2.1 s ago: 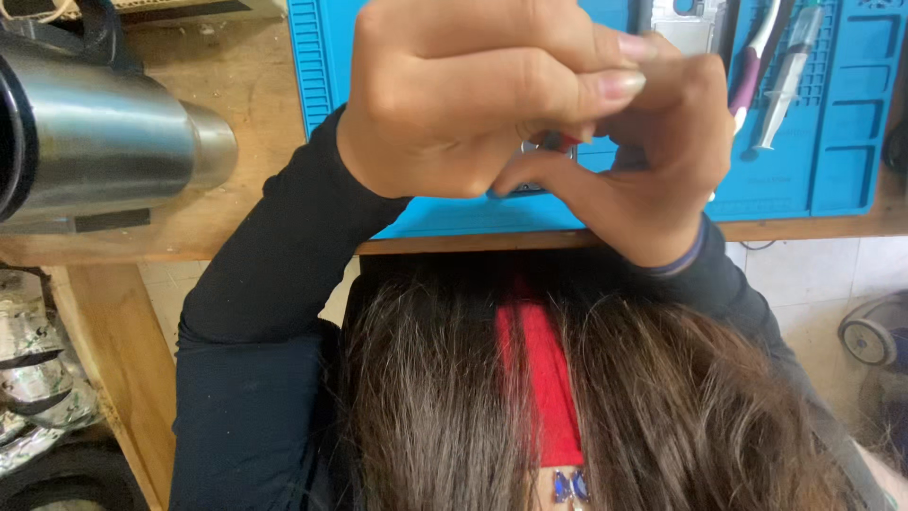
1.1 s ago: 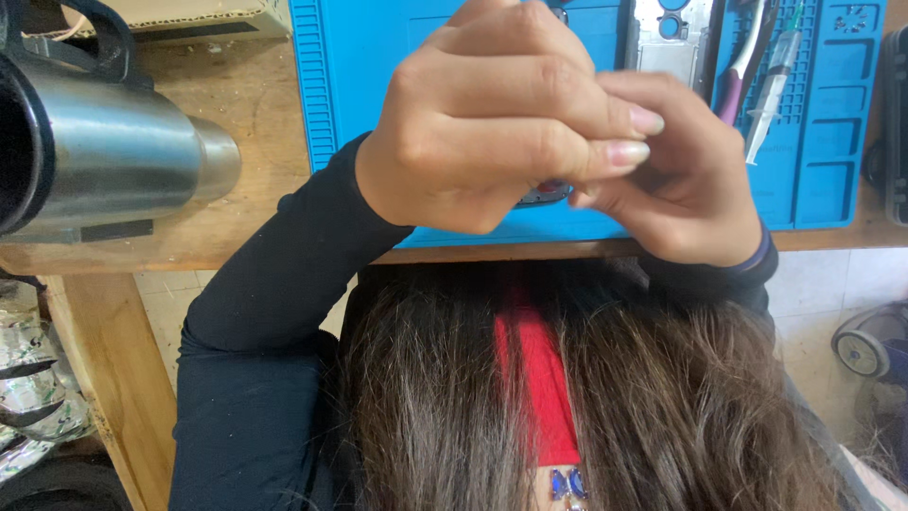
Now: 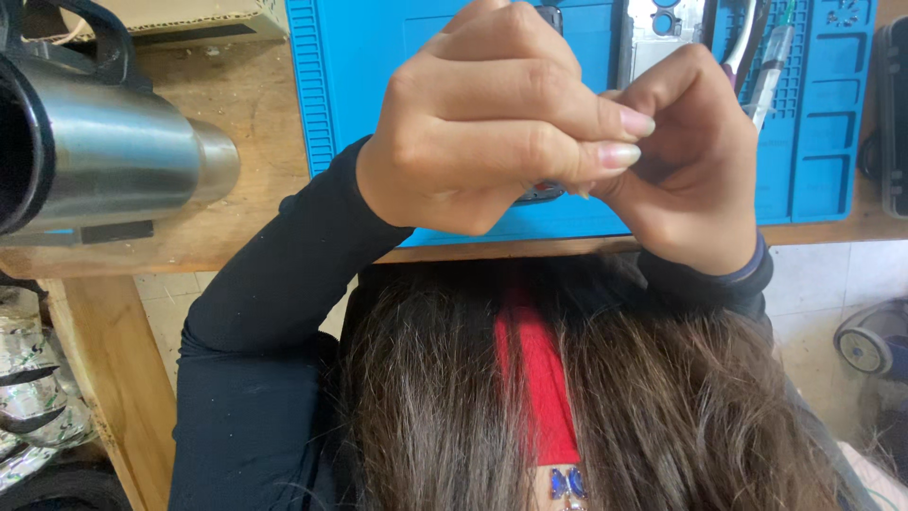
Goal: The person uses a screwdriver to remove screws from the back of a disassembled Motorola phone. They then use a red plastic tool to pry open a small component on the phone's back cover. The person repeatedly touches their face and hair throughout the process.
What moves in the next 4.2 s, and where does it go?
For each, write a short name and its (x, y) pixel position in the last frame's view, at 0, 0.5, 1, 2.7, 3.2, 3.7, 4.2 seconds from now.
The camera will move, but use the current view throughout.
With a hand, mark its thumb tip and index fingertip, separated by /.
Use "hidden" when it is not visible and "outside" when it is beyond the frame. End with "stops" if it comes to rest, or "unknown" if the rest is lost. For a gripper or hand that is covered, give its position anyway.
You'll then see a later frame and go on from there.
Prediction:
red and black precision screwdriver: hidden hidden hidden (611, 166) (597, 153) (610, 140) (610, 140)
small red plastic magnetizer block: hidden hidden hidden outside outside (672, 139) (668, 141)
left hand: (593, 165)/(624, 163) (581, 186)/(623, 163) (582, 160)/(621, 161) unknown
right hand: (576, 161)/(638, 133) (530, 203)/(637, 134) (544, 175)/(649, 126) (605, 194)/(581, 173) (635, 173)/(599, 170) (680, 176)/(691, 103) (678, 183)/(694, 115)

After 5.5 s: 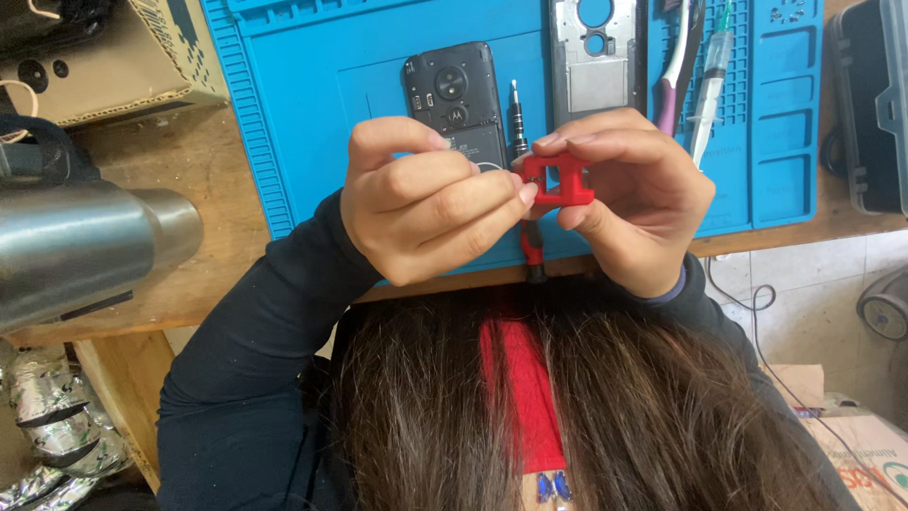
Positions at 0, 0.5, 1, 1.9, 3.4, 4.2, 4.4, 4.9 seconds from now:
red and black precision screwdriver: (526, 192) (526, 192) (526, 192) (526, 192) (516, 182) (588, 179) stops
small red plastic magnetizer block: (556, 182) (558, 188) (556, 187) (553, 186) (486, 14) stops
left hand: (512, 186)/(528, 195) (510, 184)/(526, 190) (502, 189)/(523, 197) (504, 200)/(507, 199) (399, 34)/(423, 44) (433, 80)/(444, 82) stops
right hand: (568, 218)/(579, 151) (572, 222)/(578, 155) (569, 221)/(577, 154) (571, 203)/(568, 144) (537, 213)/(509, 216) (588, 204)/(646, 189) stops

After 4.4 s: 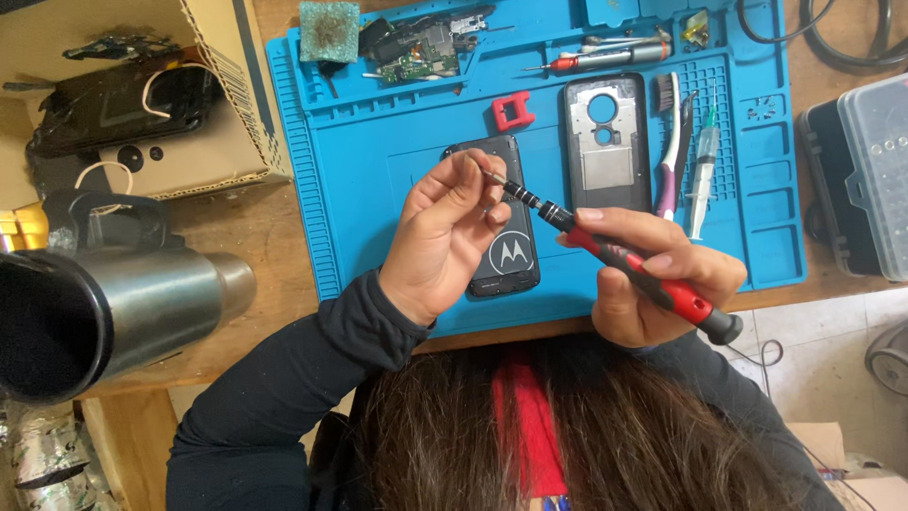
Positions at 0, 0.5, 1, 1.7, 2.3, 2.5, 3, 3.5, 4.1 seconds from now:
red and black precision screwdriver: (610, 253) (612, 254) (609, 258) (617, 252) (616, 293) (579, 311) (525, 315) (518, 309) hidden
left hand: (479, 168)/(488, 172) (482, 172)/(487, 174) (482, 170)/(491, 175) (484, 180)/(496, 179) (345, 145)/(406, 163) (323, 137)/(373, 169) (355, 129)/(365, 162) (351, 140)/(363, 180) (446, 371)/(520, 329)
right hand: (615, 272)/(662, 257) (615, 271)/(663, 259) (614, 274)/(662, 261) (622, 265)/(667, 253) (629, 302)/(664, 271) (584, 325)/(625, 285) (528, 323)/(553, 282) (516, 313)/(541, 273) (544, 278)/(549, 259)

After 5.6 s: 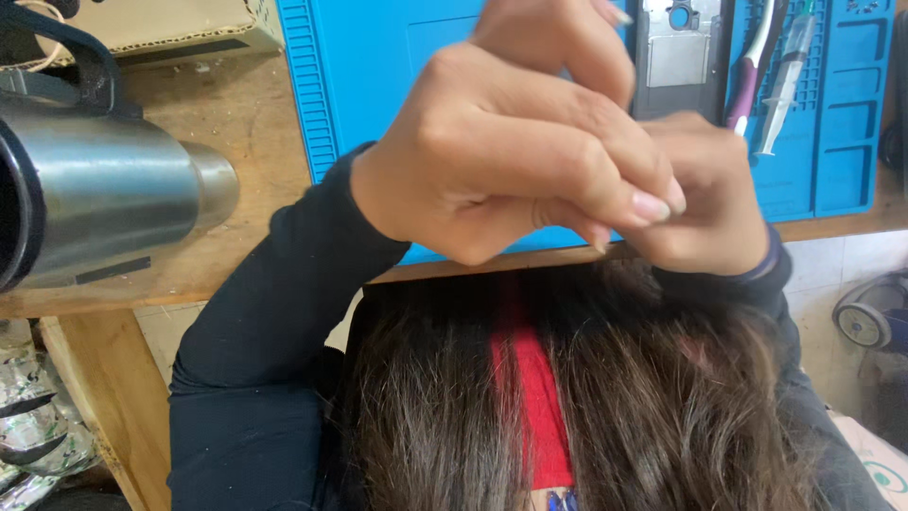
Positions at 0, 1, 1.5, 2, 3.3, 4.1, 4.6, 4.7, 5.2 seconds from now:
red and black precision screwdriver: hidden hidden hidden hidden hidden (663, 198) (629, 166) (621, 165) (597, 166)
small red plastic magnetizer block: hidden hidden hidden hidden hidden hidden outside outside (762, 18)
left hand: (613, 212)/(646, 215) (612, 203)/(651, 225) (611, 219)/(656, 213) (609, 223)/(658, 227) (649, 197)/(671, 232) (596, 91)/(669, 41) outside outside (681, 68)/outside
right hand: (592, 198)/(627, 221) (552, 202)/(613, 184) (533, 208)/(599, 161) (533, 220)/(586, 180) (601, 212)/(626, 226) (610, 245)/(641, 182) (637, 225)/(628, 201) (624, 243)/(621, 202) (719, 147)/(828, 36)

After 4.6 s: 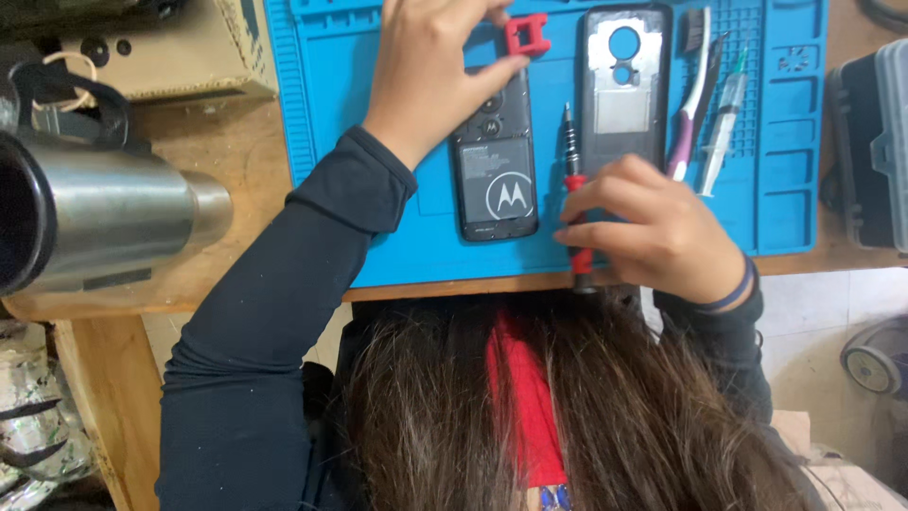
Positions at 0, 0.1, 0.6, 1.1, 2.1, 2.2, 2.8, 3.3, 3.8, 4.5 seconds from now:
red and black precision screwdriver: (576, 204) (569, 204) (547, 204) stops
small red plastic magnetizer block: (526, 35) (527, 35) (590, 108) (602, 185) (589, 192) (590, 193) (589, 186) (582, 194) (646, 53) (535, 38)
left hand: (526, 55)/(507, 12) (524, 51)/(510, 6) (579, 128)/(564, 67) (578, 208)/(575, 173) (536, 174)/(566, 183) (538, 176)/(565, 182) (541, 171)/(565, 180) (542, 176)/(552, 179) (480, 108)/(485, 109) (393, 32)/(426, 61)
right hand: (571, 258)/(565, 235) (561, 273)/(559, 236) (620, 192)/(692, 107) (604, 217)/(641, 160) (593, 219)/(621, 164) (591, 220)/(621, 164) (599, 215)/(610, 152) (601, 214)/(597, 153) (626, 80)/(657, 37) (550, 249)/(525, 235)

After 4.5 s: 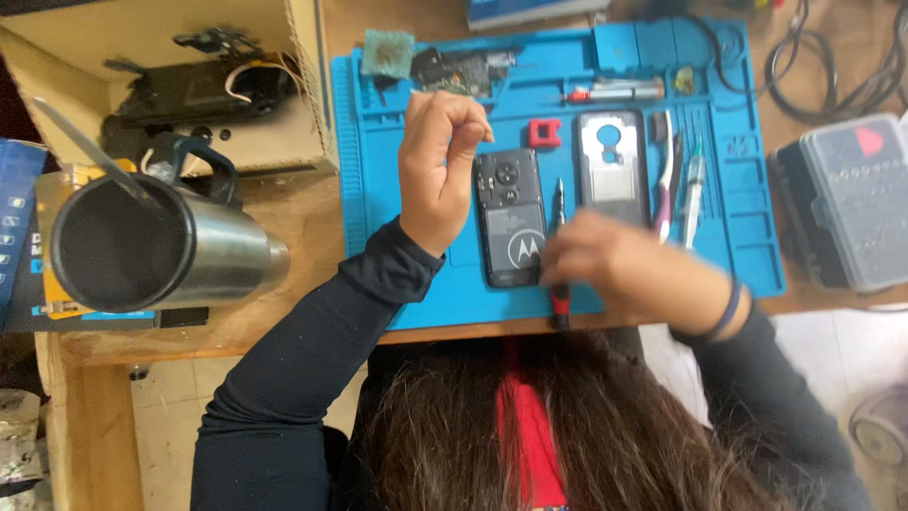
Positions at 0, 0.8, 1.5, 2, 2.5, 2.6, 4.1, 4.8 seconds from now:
red and black precision screwdriver: (560, 258) (645, 221) (631, 225) (631, 227) (633, 228) (634, 229) (573, 287) (553, 291)
left hand: (476, 123)/(487, 143) (509, 143)/(516, 156) (522, 152)/(528, 172) (523, 154)/(528, 173) (524, 157)/(526, 174) (526, 162)/(526, 175) unknown
right hand: (568, 291)/(548, 278) (661, 248)/(697, 237) (649, 246)/(688, 234) (651, 248)/(689, 235) (654, 243)/(693, 230) (654, 247)/(692, 234) (567, 299)/(594, 263) (540, 299)/(557, 261)

